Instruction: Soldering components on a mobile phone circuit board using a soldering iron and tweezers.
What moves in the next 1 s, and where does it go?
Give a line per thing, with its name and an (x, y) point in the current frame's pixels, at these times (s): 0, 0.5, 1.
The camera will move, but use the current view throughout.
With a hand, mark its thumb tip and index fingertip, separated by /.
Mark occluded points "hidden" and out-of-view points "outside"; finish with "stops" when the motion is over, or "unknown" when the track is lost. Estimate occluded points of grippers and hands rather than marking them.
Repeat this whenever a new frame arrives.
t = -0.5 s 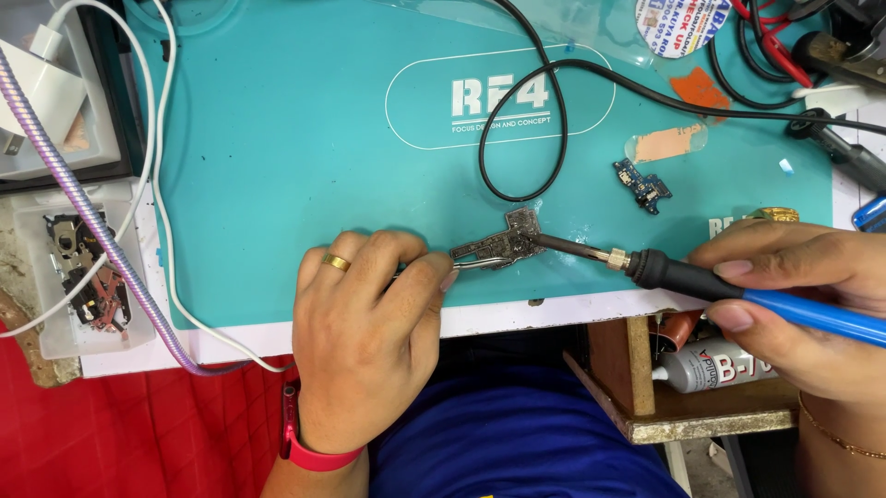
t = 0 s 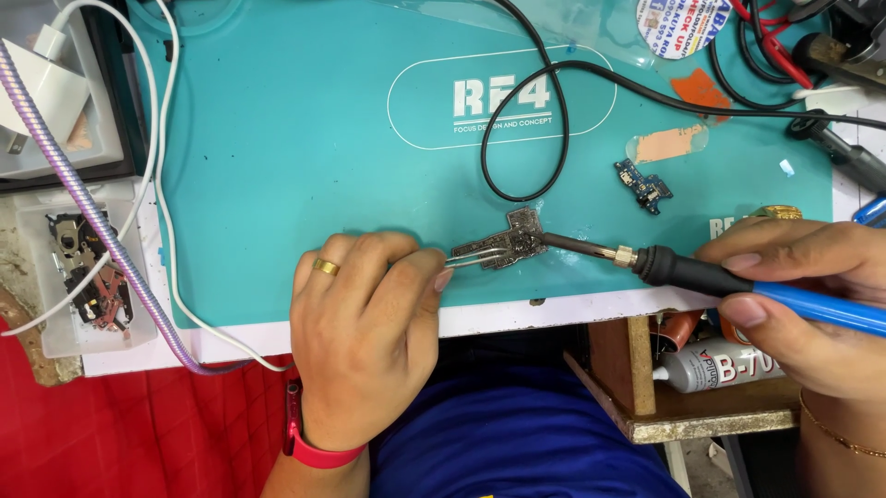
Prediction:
right hand: (736, 301)/(752, 269) (716, 301)/(726, 281) (714, 295)/(710, 292)

